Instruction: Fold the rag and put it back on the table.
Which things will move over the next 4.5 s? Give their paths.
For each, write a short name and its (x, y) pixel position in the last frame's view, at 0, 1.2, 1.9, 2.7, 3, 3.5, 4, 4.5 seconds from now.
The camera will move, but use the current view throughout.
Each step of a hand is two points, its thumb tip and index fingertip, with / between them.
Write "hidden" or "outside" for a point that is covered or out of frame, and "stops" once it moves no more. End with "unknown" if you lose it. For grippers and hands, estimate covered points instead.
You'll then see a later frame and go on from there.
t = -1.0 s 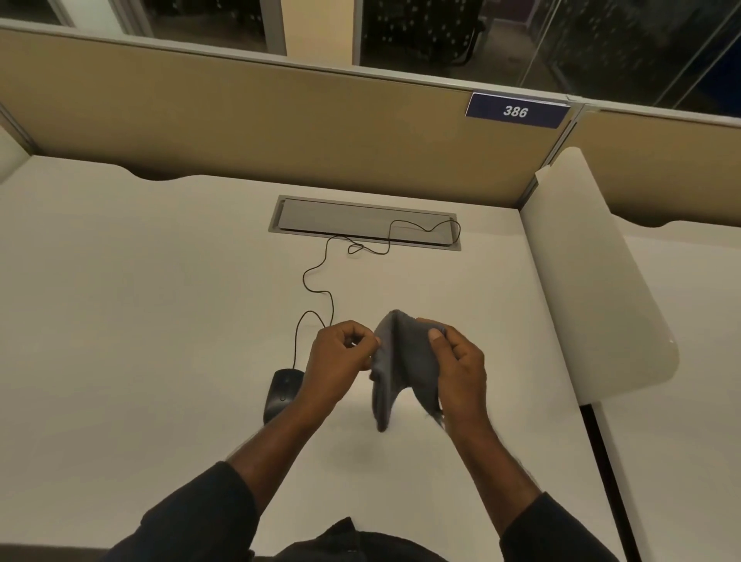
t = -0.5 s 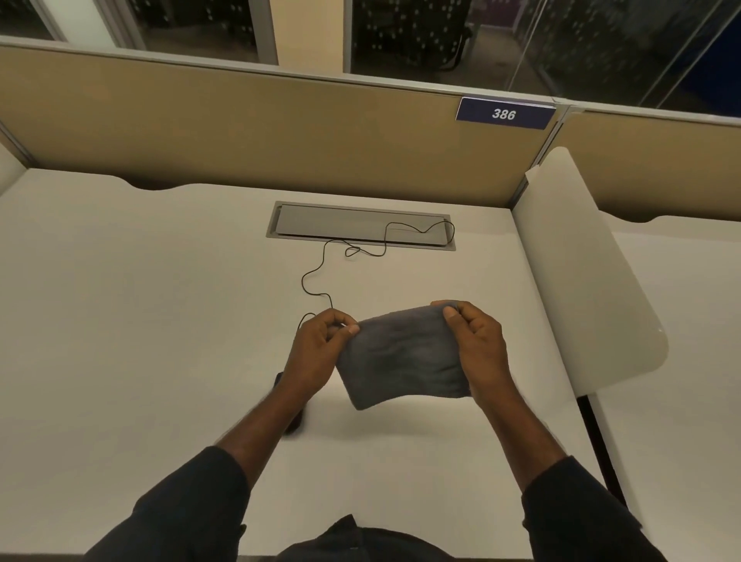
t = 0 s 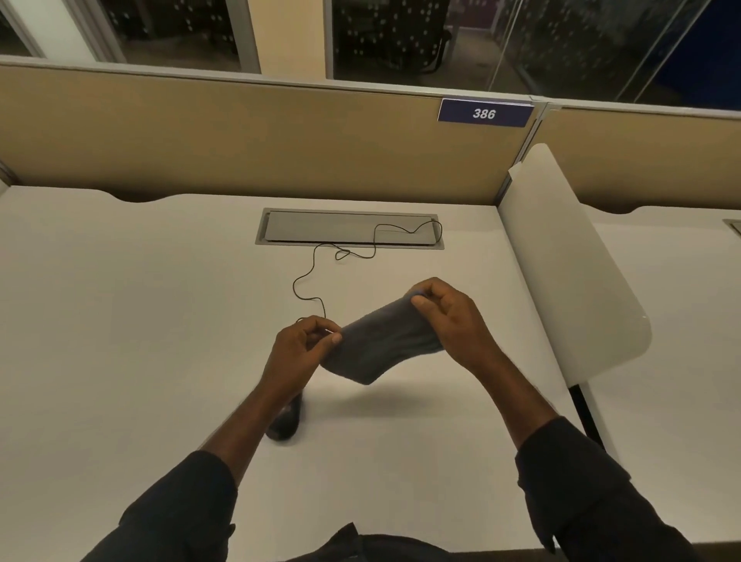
dark gray rag: (386, 340) (398, 318) (423, 333) (431, 320) (442, 301) (458, 272) stops
left hand: (340, 334)/(342, 330) (367, 288)/(362, 282) (367, 311)/(370, 312) (380, 304)/(382, 304) (395, 288)/(393, 289) (419, 264)/(417, 264) stops
right hand: (417, 294)/(409, 297) (457, 338)/(410, 340) (473, 313)/(459, 320) (476, 310)/(477, 311) (480, 290)/(483, 294) (490, 259)/(494, 264) (484, 262)/(489, 268) (484, 263)/(495, 270)

